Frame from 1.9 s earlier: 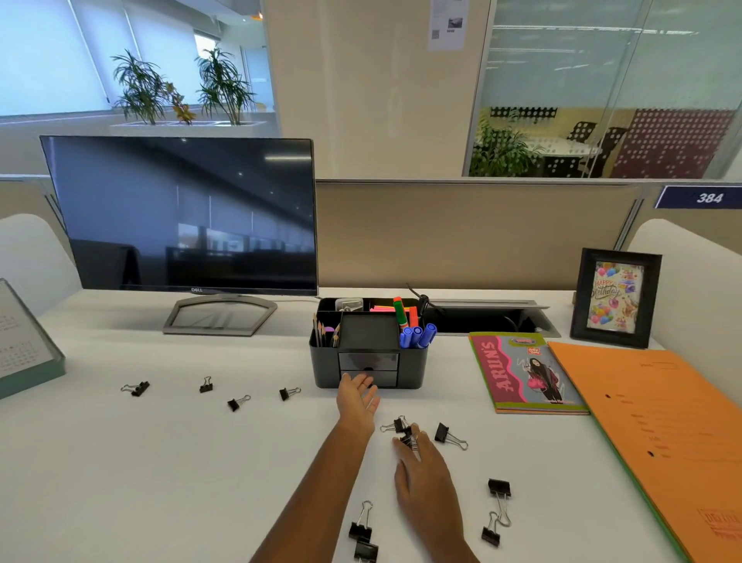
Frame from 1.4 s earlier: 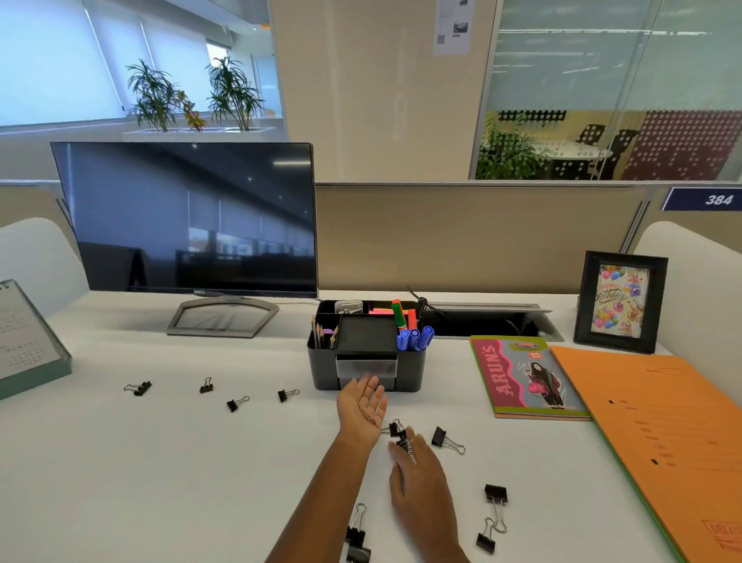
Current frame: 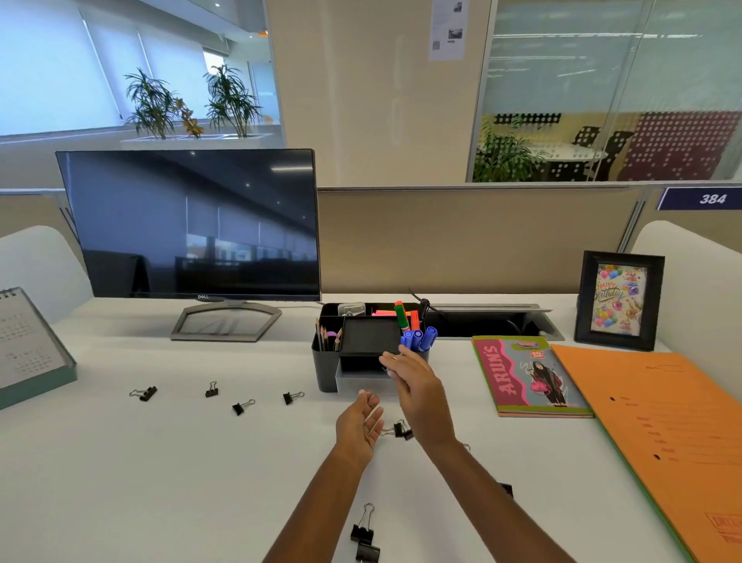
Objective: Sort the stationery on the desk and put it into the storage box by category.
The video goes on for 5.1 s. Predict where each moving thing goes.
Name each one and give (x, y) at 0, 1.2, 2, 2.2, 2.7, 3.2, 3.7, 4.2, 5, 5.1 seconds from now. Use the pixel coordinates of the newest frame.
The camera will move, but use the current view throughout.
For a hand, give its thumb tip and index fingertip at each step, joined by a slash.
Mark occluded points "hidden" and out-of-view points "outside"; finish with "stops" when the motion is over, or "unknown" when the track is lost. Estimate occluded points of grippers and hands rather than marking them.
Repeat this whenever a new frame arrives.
black binder clip: (408, 434) (408, 434) (418, 421) (400, 368) hidden hidden hidden hidden hidden hidden
small black binder clip: (397, 430) (397, 430) (397, 430) (397, 430) (397, 430) (395, 443) (375, 372) hidden hidden hidden
large black binder clip: (368, 554) (368, 554) (368, 554) (368, 554) (368, 554) (368, 554) (368, 554) (368, 554) (385, 398) (382, 373)
left hand: (366, 395)/(374, 397) (332, 445)/(333, 443) (349, 415)/(333, 382) (343, 408)/(331, 380) (333, 417)/(318, 393) (340, 433)/(331, 405) (335, 466)/(330, 453) (332, 450)/(325, 424) (331, 455)/(328, 438) (331, 453)/(326, 421)
right hand: (389, 375)/(382, 360) (387, 378)/(380, 372) (418, 424)/(407, 416) (401, 374)/(394, 368) (404, 421)/(392, 419) (397, 468)/(390, 453) (381, 359)/(376, 351) (329, 553)/(350, 506) (381, 404)/(375, 396) (382, 378)/(374, 370)

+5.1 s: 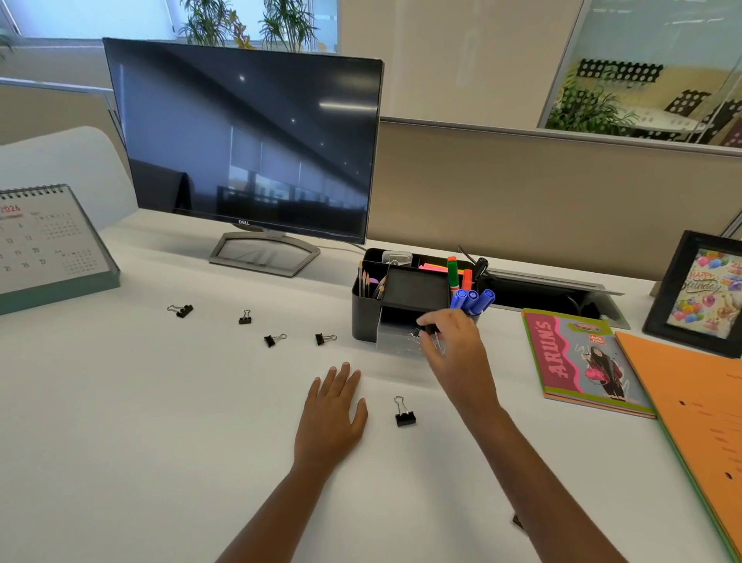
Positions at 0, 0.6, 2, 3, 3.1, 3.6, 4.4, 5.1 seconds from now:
large black binder clip: (495, 412) (495, 412) (479, 412) hidden hidden hidden hidden hidden
large black binder clip: (541, 476) (541, 476) (541, 476) hidden hidden (541, 474) (443, 313) hidden
left hand: (363, 401)/(358, 368) (360, 408)/(358, 394) (368, 406)/(359, 385) (368, 401)/(358, 393) (367, 389)/(355, 383) (376, 410)/(364, 371) stops
right hand: (428, 335)/(421, 325) (392, 413)/(396, 402) (478, 413)/(469, 400) (477, 373)/(463, 367) (508, 402)/(491, 394) (533, 477)/(522, 454) (439, 306)/(441, 300) (499, 424)/(493, 426)

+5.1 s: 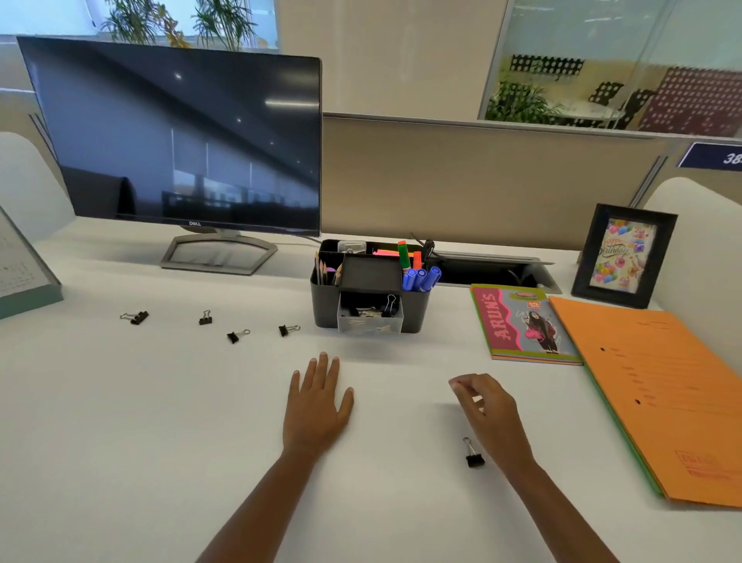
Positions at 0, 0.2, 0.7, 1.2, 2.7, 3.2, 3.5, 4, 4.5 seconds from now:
black binder clip: (474, 459) (474, 459) (473, 444) (395, 308) hidden hidden hidden hidden hidden
small black binder clip: (286, 330) (286, 330) (286, 330) (286, 330) (295, 310) (357, 293) hidden hidden hidden
small black binder clip: (235, 337) (235, 337) (235, 337) (235, 337) (235, 337) (235, 337) (235, 337) (242, 334) (359, 302)
left hand: (347, 391)/(333, 352) (349, 393)/(334, 355) (350, 396)/(336, 354) (353, 396)/(338, 377) (300, 315)/(305, 305) (367, 311)/(372, 293) (271, 349)/(282, 323) (236, 349)/(251, 336) (361, 333)/(364, 307)
right hand: (454, 386)/(449, 389) (462, 430)/(458, 428) (464, 452)/(451, 438) (392, 313)/(388, 301) (374, 380)/(377, 377) (377, 380)/(379, 381) (374, 390)/(378, 381) (373, 393)/(376, 382) (378, 379)/(379, 382)

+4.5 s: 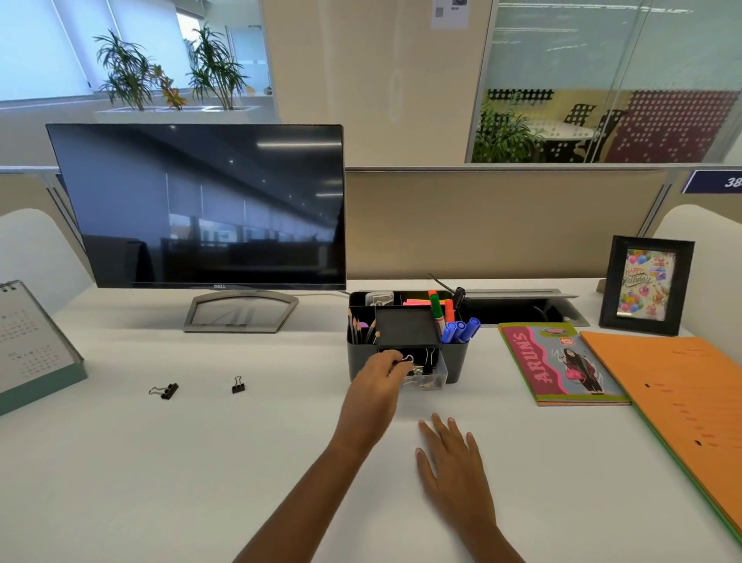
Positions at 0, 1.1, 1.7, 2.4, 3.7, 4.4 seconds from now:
small black binder clip: (238, 387) (238, 382) (351, 356) (412, 367) hidden hidden
black binder clip: (167, 391) (167, 391) (167, 391) (167, 391) (166, 390) (258, 371)
left hand: (407, 393)/(407, 365) (247, 398)/(244, 394) (348, 376)/(354, 373) (398, 384)/(407, 372) (210, 391)/(182, 383) (256, 400)/(273, 374)

